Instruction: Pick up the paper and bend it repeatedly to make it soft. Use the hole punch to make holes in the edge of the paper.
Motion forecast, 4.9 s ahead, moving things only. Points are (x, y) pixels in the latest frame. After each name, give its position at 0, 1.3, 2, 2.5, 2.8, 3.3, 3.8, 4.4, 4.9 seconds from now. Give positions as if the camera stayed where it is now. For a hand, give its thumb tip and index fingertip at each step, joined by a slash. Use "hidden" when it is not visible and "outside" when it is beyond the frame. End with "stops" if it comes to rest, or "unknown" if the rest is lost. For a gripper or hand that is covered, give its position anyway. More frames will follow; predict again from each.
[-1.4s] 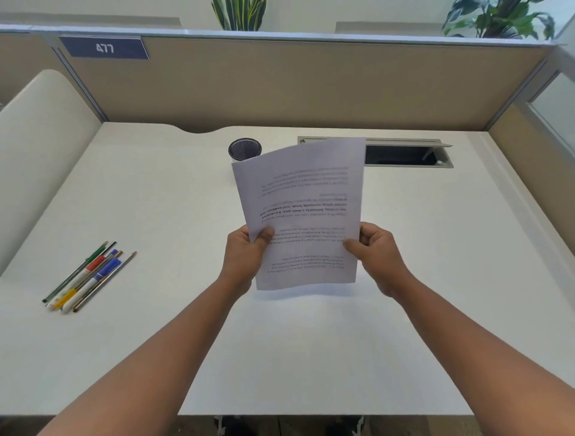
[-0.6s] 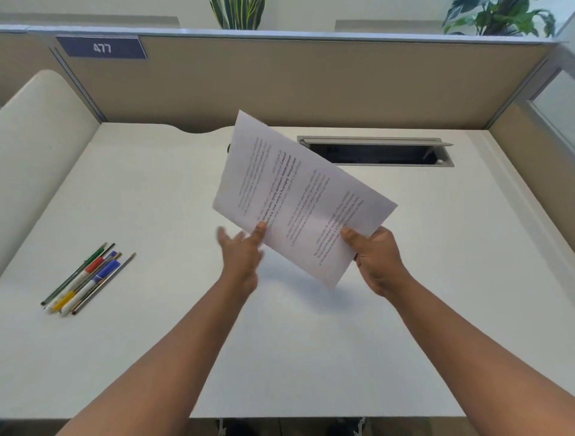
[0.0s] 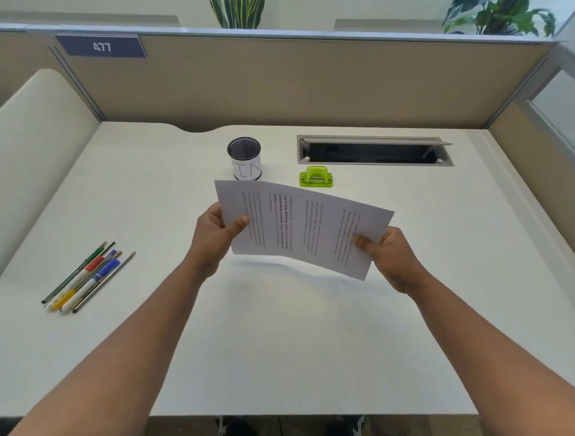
printed white paper sheets: (301, 225) (299, 220) (297, 213) (312, 212) (324, 214) (365, 216) (364, 217) (357, 217) (340, 243)
green hole punch: (316, 177) (316, 177) (316, 177) (316, 177) (316, 177) (316, 177) (322, 175) (310, 176) (276, 232)
left hand: (247, 218)/(244, 206) (243, 239)/(248, 229) (246, 241)/(252, 233) (270, 249)/(272, 239) (281, 247)/(280, 240) (301, 196)/(300, 191) (319, 162)/(317, 166) (305, 168)/(302, 173) (267, 226)/(267, 223)
right hand: (355, 237)/(349, 228) (349, 248)/(340, 243) (346, 233)/(360, 238) (331, 236)/(330, 228) (350, 237)/(346, 235) (381, 238)/(380, 232) (382, 237)/(380, 232) (377, 232)/(375, 226) (370, 249)/(363, 243)

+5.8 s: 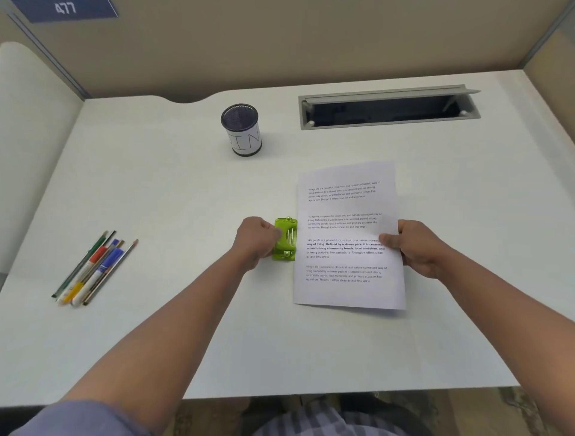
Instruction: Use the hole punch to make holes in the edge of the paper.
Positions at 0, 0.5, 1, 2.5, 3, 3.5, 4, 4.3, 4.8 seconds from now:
printed white paper sheets: (348, 236) (340, 235) (338, 234) (338, 235) (337, 235) (336, 237) (340, 234) (355, 231) (398, 217)
left hand: (277, 232)/(273, 233) (278, 231)/(273, 234) (280, 230)/(275, 232) (286, 232)/(275, 229) (290, 237)/(274, 231) (288, 238)/(273, 231) (292, 234)/(275, 230) (292, 235)/(275, 232) (363, 198)/(334, 181)
right hand: (380, 239)/(372, 234) (370, 235)/(364, 231) (368, 235)/(362, 231) (368, 234)/(361, 230) (368, 235)/(361, 230) (367, 235)/(360, 231) (374, 232)/(367, 228) (390, 234)/(382, 230) (442, 229)/(433, 218)

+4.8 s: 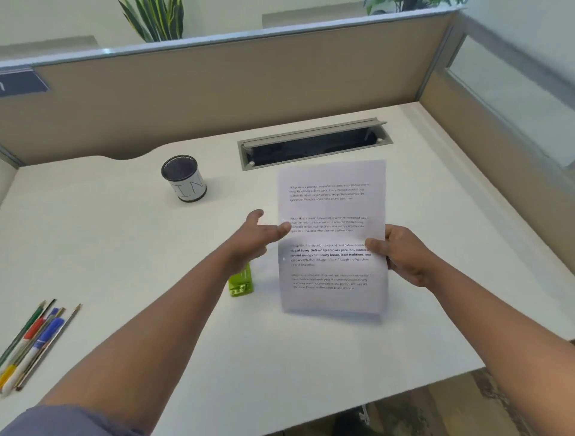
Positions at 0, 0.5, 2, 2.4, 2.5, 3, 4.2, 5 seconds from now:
printed white paper sheets: (332, 238) (389, 185) (395, 202) (376, 191) (380, 190) (390, 197) (378, 210) (388, 208)
left hand: (294, 227)/(272, 214) (353, 194)/(365, 189) (367, 213)/(371, 206) (362, 220)/(360, 210) (367, 222)/(364, 211) (347, 205)/(307, 184) (337, 222)/(343, 218) (373, 175)/(382, 178)
right hand: (368, 242)/(361, 234) (428, 215)/(424, 207) (436, 228)/(435, 222) (426, 247)/(428, 232) (416, 244)/(419, 226) (433, 232)/(435, 217) (422, 251)/(419, 247) (449, 205)/(444, 200)

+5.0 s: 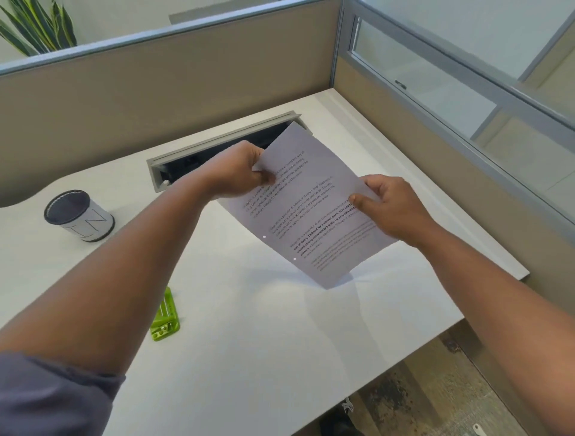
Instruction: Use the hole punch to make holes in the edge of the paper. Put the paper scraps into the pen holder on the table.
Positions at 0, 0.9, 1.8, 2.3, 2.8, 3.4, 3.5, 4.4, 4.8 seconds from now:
printed white paper sheets: (305, 207) (362, 219) (359, 223) (369, 219) (364, 212) stops
green hole punch: (164, 316) (164, 316) (164, 316) (164, 316) (164, 316) (165, 310) (166, 310) (136, 313) (96, 329)
left hand: (273, 179)/(279, 181) (326, 221)/(304, 200) (337, 221)/(326, 211) (307, 232)/(295, 212) (180, 277)/(174, 261) (160, 309)/(136, 313) (160, 310)/(136, 315) (124, 315)/(104, 318) (89, 332)/(59, 335)
right hand: (353, 196)/(349, 192) (391, 198)/(390, 198) (365, 212)/(369, 193) (331, 220)/(331, 202) (204, 300)/(196, 261) (167, 341)/(166, 285) (167, 341)/(166, 285) (165, 347)/(160, 271) (165, 345)/(162, 270)

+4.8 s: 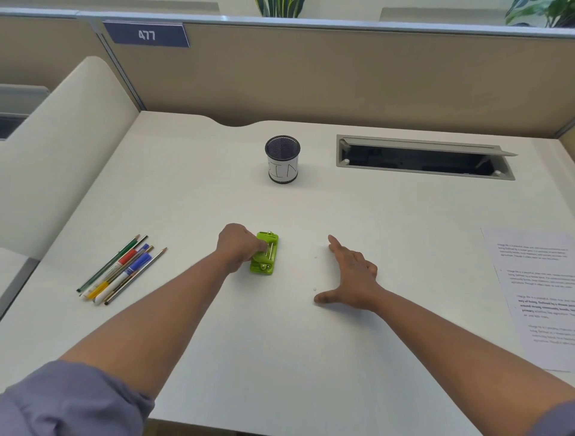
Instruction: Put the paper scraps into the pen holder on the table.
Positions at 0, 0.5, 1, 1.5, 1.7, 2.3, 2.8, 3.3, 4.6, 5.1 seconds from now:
tiny paper scrap: (315, 257) (315, 257) (314, 257) (312, 252) (312, 256) (286, 144) (284, 143) hidden hidden hidden
left hand: (263, 253)/(250, 244) (246, 233)/(239, 234) (229, 240)/(232, 232) stops
right hand: (316, 299)/(332, 236) (317, 274)/(323, 248) (323, 256)/(324, 263) (321, 253)/(324, 259) (321, 252)/(322, 254) (291, 142)/(290, 146) (289, 142)/(286, 147) (292, 143)/(284, 142) (317, 288)/(321, 290) (318, 283)/(325, 289)

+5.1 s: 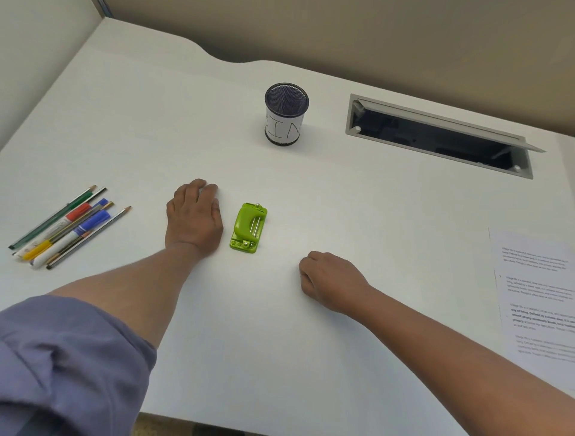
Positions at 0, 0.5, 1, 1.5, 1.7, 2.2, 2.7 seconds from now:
tiny paper scrap: (301, 274) (305, 260) (298, 167) (290, 101) (289, 100) hidden hidden
right hand: (308, 271)/(315, 278) (311, 259)/(313, 262) (301, 169)/(302, 166) (296, 102)/(292, 101) (296, 97)/(289, 93) (301, 98)/(291, 95) (307, 116)/(299, 109)

